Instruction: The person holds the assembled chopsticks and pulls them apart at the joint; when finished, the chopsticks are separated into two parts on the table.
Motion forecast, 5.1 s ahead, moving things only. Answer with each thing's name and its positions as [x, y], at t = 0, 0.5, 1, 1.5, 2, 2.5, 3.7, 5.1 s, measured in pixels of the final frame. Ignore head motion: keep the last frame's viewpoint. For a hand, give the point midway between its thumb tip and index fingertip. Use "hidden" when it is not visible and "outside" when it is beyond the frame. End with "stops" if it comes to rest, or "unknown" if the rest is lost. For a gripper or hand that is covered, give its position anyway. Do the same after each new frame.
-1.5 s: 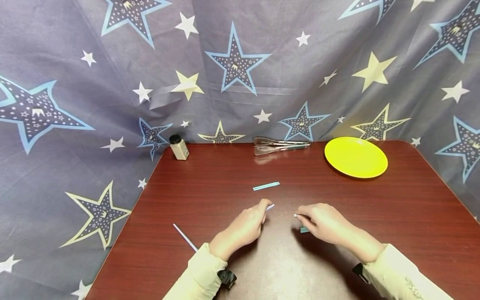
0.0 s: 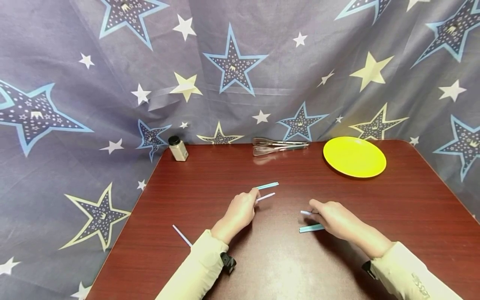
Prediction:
lavender chopstick half (first chopstick, part one): [264, 197] [265, 193] [265, 193] [267, 189] stops
lavender chopstick half (first chopstick, part two): [309, 213] [308, 217] [309, 218] [310, 219] [311, 220] [312, 223] stops
left hand: [253, 200] [254, 195] [254, 194] [256, 190] [257, 188] [257, 188] [256, 187] [249, 207]
right hand: [307, 215] [303, 218] [305, 218] [304, 219] [306, 220] [308, 221] [306, 224] [296, 224]

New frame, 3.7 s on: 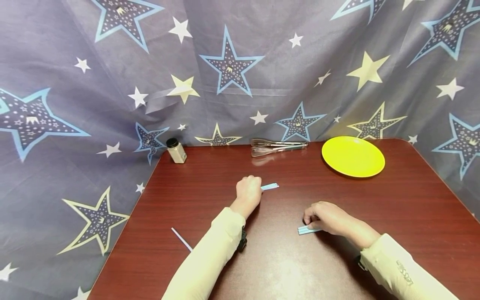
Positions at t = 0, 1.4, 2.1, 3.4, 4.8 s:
lavender chopstick half (second chopstick, part two): hidden hidden [200, 260] [199, 259] [206, 250]
left hand: [254, 188] [247, 209] [225, 217] [178, 237] [180, 242]
right hand: [304, 225] [295, 225] [283, 232] [271, 238] [244, 247]

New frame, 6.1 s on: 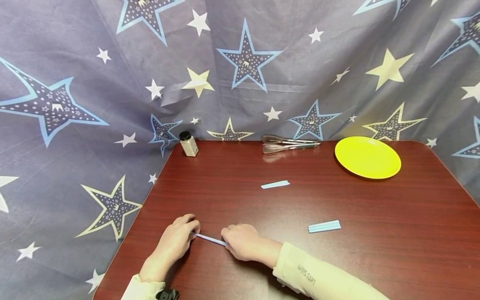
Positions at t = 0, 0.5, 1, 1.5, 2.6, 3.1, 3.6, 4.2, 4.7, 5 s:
lavender chopstick half (second chopstick, part one): [194, 234] [205, 234] [221, 228] [248, 223] [284, 226] [286, 227] [287, 226] [289, 228] stops
lavender chopstick half (second chopstick, part two): [218, 242] [230, 238] [248, 228] [277, 222] [295, 225] [296, 226] [297, 226] [299, 228] stops
left hand: [191, 234] [199, 233] [215, 227] [243, 223] [280, 226] [283, 228] [284, 228] [286, 230] stops
right hand: [223, 243] [234, 238] [251, 228] [278, 222] [287, 228] [289, 229] [292, 228] [294, 231] stops

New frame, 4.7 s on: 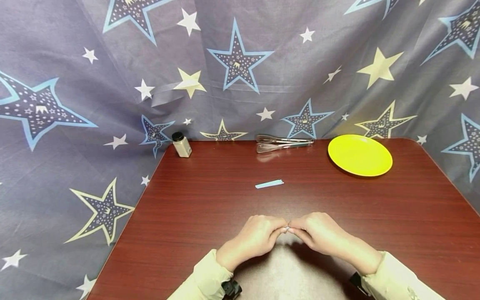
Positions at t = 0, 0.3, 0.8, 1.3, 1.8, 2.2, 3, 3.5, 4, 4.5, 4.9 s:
lavender chopstick half (second chopstick, part one): [283, 229] [284, 229] [285, 229] [283, 224] [273, 209] [270, 205] [269, 202] [267, 194] [270, 190] [273, 188] [274, 187]
lavender chopstick half (second chopstick, part two): [293, 229] [293, 229] [295, 229] [304, 227] [318, 217] [322, 214] [325, 220] [324, 218] [321, 218] [319, 215] [315, 216]
left hand: [282, 230] [283, 230] [284, 230] [280, 225] [267, 209] [261, 204] [259, 203] [259, 197] [258, 190] [261, 187] [262, 187]
right hand: [286, 232] [286, 232] [288, 232] [299, 231] [311, 220] [314, 215] [320, 221] [324, 219] [320, 218] [318, 215] [313, 215]

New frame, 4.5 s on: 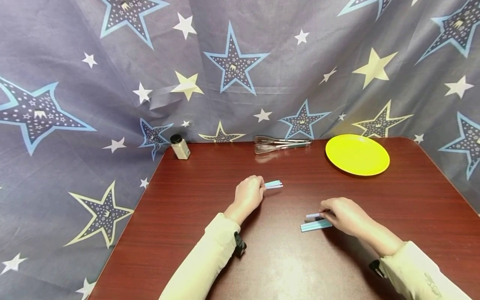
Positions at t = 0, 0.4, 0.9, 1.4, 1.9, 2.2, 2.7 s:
lavender chopstick half (second chopstick, part two): [317, 215] [313, 216] [307, 218] [309, 219] [310, 220] stops
right hand: [315, 215] [310, 215] [305, 217] [306, 218] [309, 218] stops

